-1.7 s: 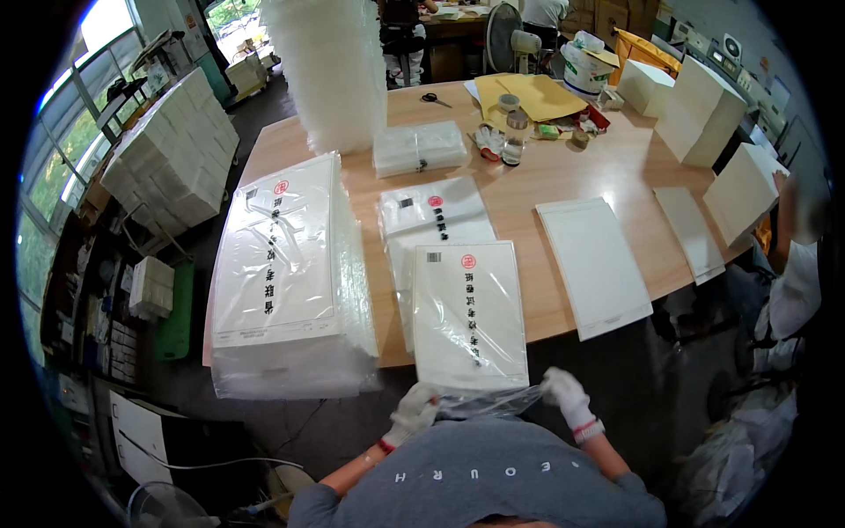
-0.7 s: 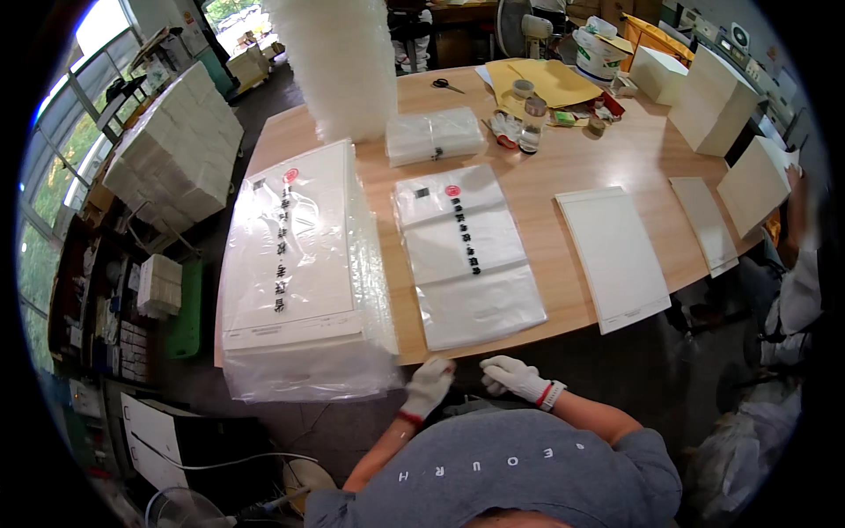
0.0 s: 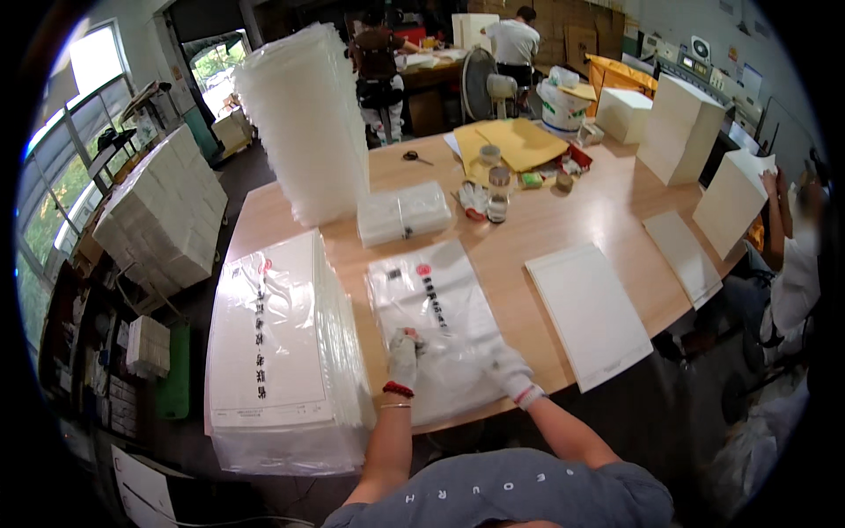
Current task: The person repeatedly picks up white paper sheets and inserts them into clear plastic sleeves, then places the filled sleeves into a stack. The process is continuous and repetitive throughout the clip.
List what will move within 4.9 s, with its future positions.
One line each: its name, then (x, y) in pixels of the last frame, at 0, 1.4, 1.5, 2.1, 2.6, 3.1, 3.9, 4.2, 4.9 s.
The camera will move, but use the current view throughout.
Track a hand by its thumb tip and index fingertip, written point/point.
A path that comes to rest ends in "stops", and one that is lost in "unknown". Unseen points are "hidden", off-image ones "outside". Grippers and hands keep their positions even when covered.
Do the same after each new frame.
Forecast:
white paper sheets: (589, 312) (562, 382) (558, 385) (498, 378) (478, 389) (473, 390) (471, 383) (289, 322) (270, 331)
clear printed plastic sleeve: (436, 323) (444, 330) (444, 330) (434, 326) (444, 309) (464, 350) (471, 388) (291, 337) (269, 338)
left hand: (410, 330)/(417, 331) (532, 413)/(538, 403) (521, 426)/(520, 405) (455, 341)/(443, 324) (467, 365)/(472, 348) (426, 411)/(420, 398) (452, 459)/(453, 458) (228, 465)/(241, 465) (457, 388)/(451, 384)
right hand: (481, 365)/(489, 352) (571, 418)/(568, 413) (597, 402)/(585, 403) (536, 423)/(536, 408) (508, 334)/(520, 320) (520, 393)/(516, 366) (521, 431)/(508, 421) (393, 417)/(375, 415) (504, 426)/(499, 423)

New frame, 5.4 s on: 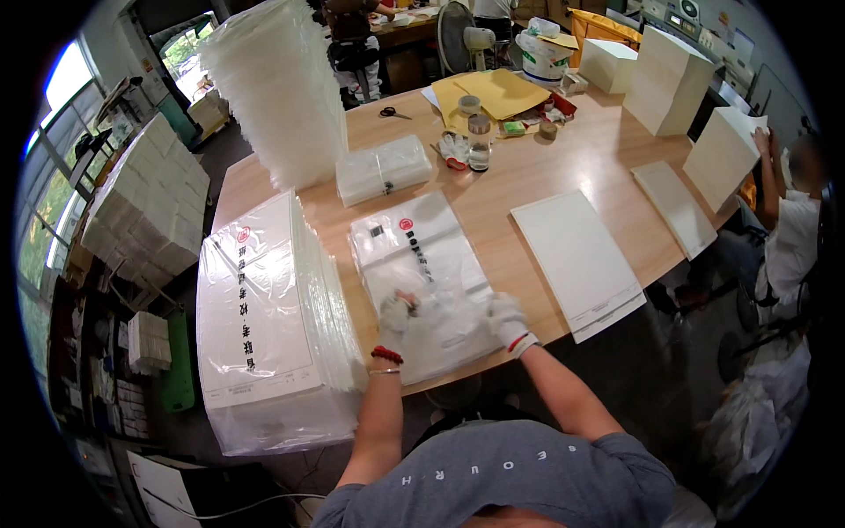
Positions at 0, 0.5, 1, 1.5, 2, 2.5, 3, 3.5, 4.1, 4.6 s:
white paper sheets: (577, 260) (577, 260) (582, 260) (555, 339) (536, 321) (469, 343) (460, 342) (457, 327) (307, 279) (251, 304)
clear printed plastic sleeve: (422, 284) (430, 274) (432, 284) (432, 284) (432, 284) (437, 264) (444, 293) (458, 334) (311, 299) (251, 311)
left hand: (406, 294)/(411, 300) (446, 279)/(439, 258) (492, 356)/(494, 337) (516, 380)/(518, 359) (445, 303)/(418, 274) (473, 324)/(474, 304) (409, 351)/(401, 340) (424, 428)/(425, 427) (268, 448)/(277, 445) (353, 427)/(347, 421)
right hand: (480, 313)/(485, 306) (445, 321)/(440, 311) (578, 317)/(584, 301) (598, 346)/(582, 348) (548, 377)/(548, 360) (505, 299)/(519, 284) (504, 331)/(513, 295) (535, 399)/(538, 375) (411, 362)/(400, 354) (425, 396)/(419, 396)

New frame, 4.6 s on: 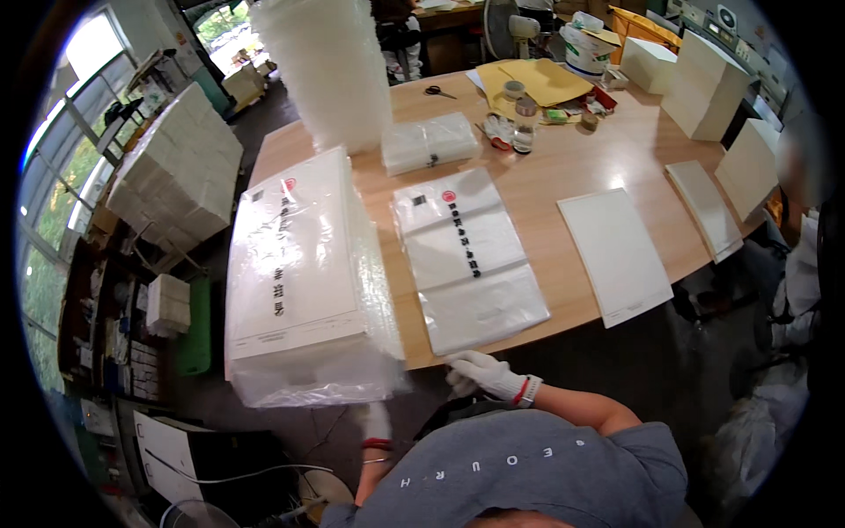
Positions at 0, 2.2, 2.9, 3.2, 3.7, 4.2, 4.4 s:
white paper sheets: (614, 255) (582, 322) (536, 321) (505, 317) (494, 323) (498, 319) (491, 300)
clear printed plastic sleeve: (469, 257) (469, 257) (464, 254) (475, 236) (472, 245) (498, 324) (492, 311)
left hand: (375, 397)/(369, 390) (550, 358)/(550, 334) (533, 297)/(534, 272) (506, 293)/(510, 276) (438, 307)/(424, 291) (459, 412)/(459, 407) (450, 399)/(450, 397)
right hand: (457, 365)/(450, 365) (618, 335)/(605, 338) (541, 337)/(546, 327) (535, 270)/(555, 257) (538, 284)/(542, 261) (552, 392)/(554, 378) (566, 389)/(565, 371)

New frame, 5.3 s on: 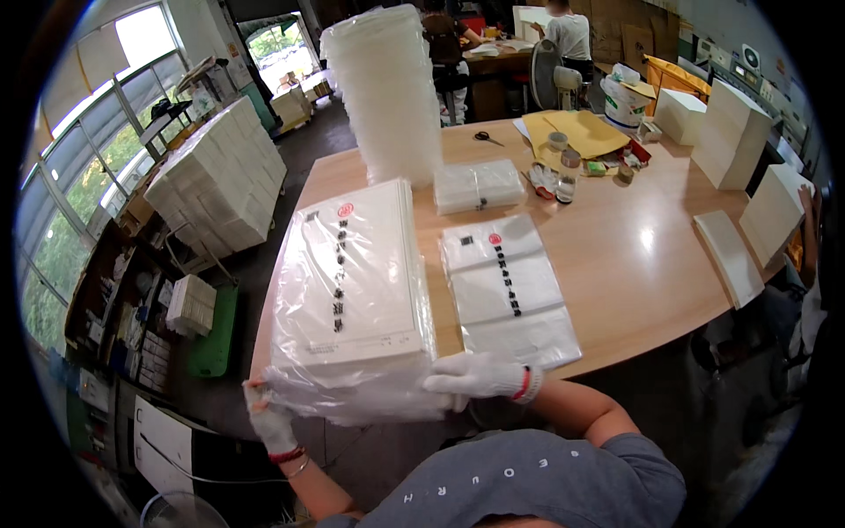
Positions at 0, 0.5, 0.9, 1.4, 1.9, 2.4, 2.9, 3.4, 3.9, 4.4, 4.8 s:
white paper sheets: (350, 275) (341, 271) (333, 269) stops
clear printed plastic sleeve: (349, 288) (340, 280) (333, 275) stops
small stack of white paper: (729, 257) (729, 257) (729, 257) (729, 257) (725, 256) (714, 261) (662, 285) (647, 289) stops
left hand: (256, 392)/(259, 384) (274, 291)/(293, 297) (228, 315)/(217, 295) (580, 352)/(576, 338) (626, 372)/(634, 339) (641, 360)/(644, 334) (546, 413)/(552, 401) (516, 354)/(507, 350) (510, 321)/(511, 322) (537, 288)/(537, 275) (512, 326)/(509, 306)
right hand: (428, 380)/(434, 391) (392, 240)/(393, 247) (458, 291)/(448, 286) (708, 270)/(699, 278) (741, 254)/(747, 252) (729, 262)/(733, 265) (682, 276)/(689, 285) (670, 281)/(684, 273) (522, 332)/(519, 332) (515, 336)/(515, 327) (622, 366)/(630, 344)

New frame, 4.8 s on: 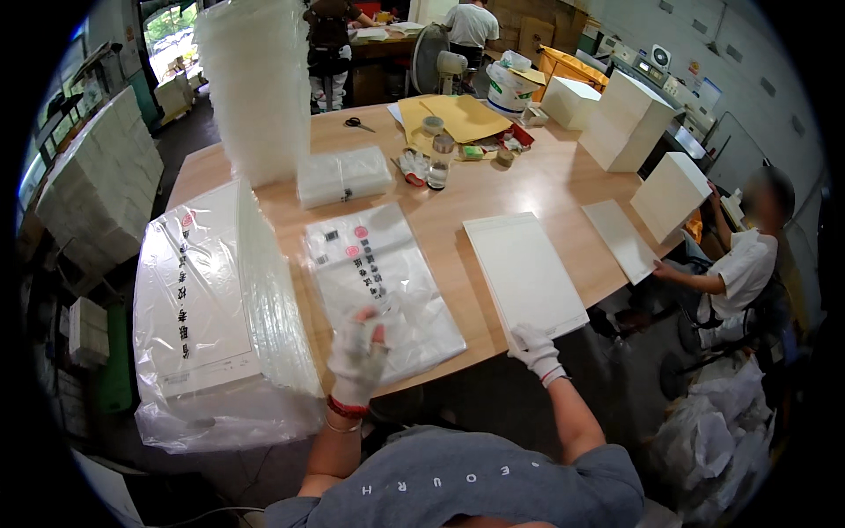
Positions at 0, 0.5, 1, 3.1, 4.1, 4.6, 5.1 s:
white paper sheets: (526, 275) (499, 343) (492, 329) (401, 343) (190, 297) stops
clear printed plastic sleeve: (382, 293) (382, 293) (382, 293) (403, 353) (190, 304) stops
clear printed plastic sleeve: hidden hidden hidden (356, 256) (356, 256) (379, 289) (384, 282)
left hand: (380, 332)/(372, 311) (466, 371)/(470, 365) (420, 348)/(407, 311) (399, 425)/(395, 423) (397, 384)/(394, 376) (390, 318)/(386, 319) (391, 273)/(387, 263)
right hand: (513, 351)/(518, 328) (517, 370)/(515, 360) (492, 369)/(492, 357) (475, 391)/(466, 389) (431, 394)/(424, 393) (406, 322)/(402, 328) (388, 322)/(384, 307)

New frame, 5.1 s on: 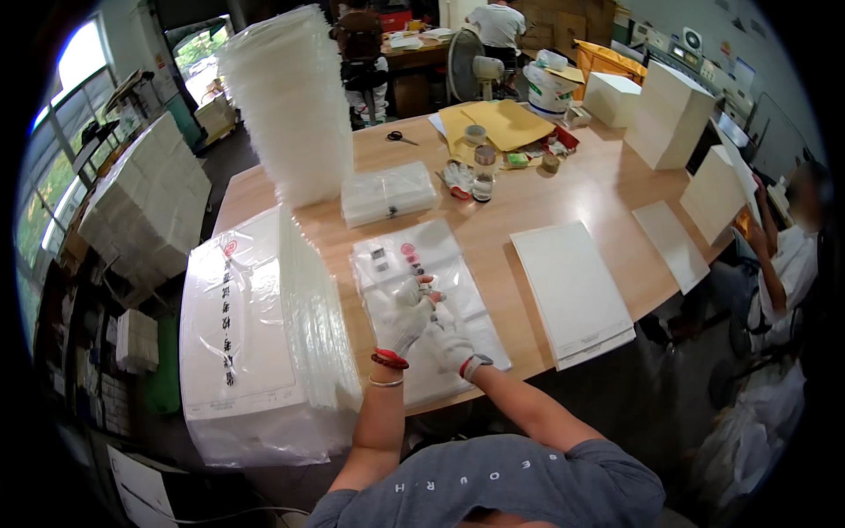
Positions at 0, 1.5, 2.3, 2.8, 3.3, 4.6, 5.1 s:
white paper sheets: (572, 288) (539, 345) (458, 358) (452, 370) (441, 365) (237, 322) (237, 322)
clear printed plastic sleeve: (425, 306) (424, 321) (427, 299) (453, 375) (441, 375) (235, 329) (235, 329)
clear printed plastic sleeve: hidden hidden hidden (403, 274) (403, 274) (403, 274) (417, 309)
left hand: (435, 294)/(431, 284) (474, 371)/(465, 338) (415, 344)/(408, 329) (415, 443)/(411, 441) (424, 444)/(423, 442) (449, 349)/(442, 348) (410, 302)/(408, 301)
right hand: (434, 340)/(430, 326) (534, 393)/(533, 380) (486, 314)/(498, 303) (513, 423)/(513, 396) (528, 415)/(518, 406) (490, 404)/(483, 402) (467, 343)/(466, 330)

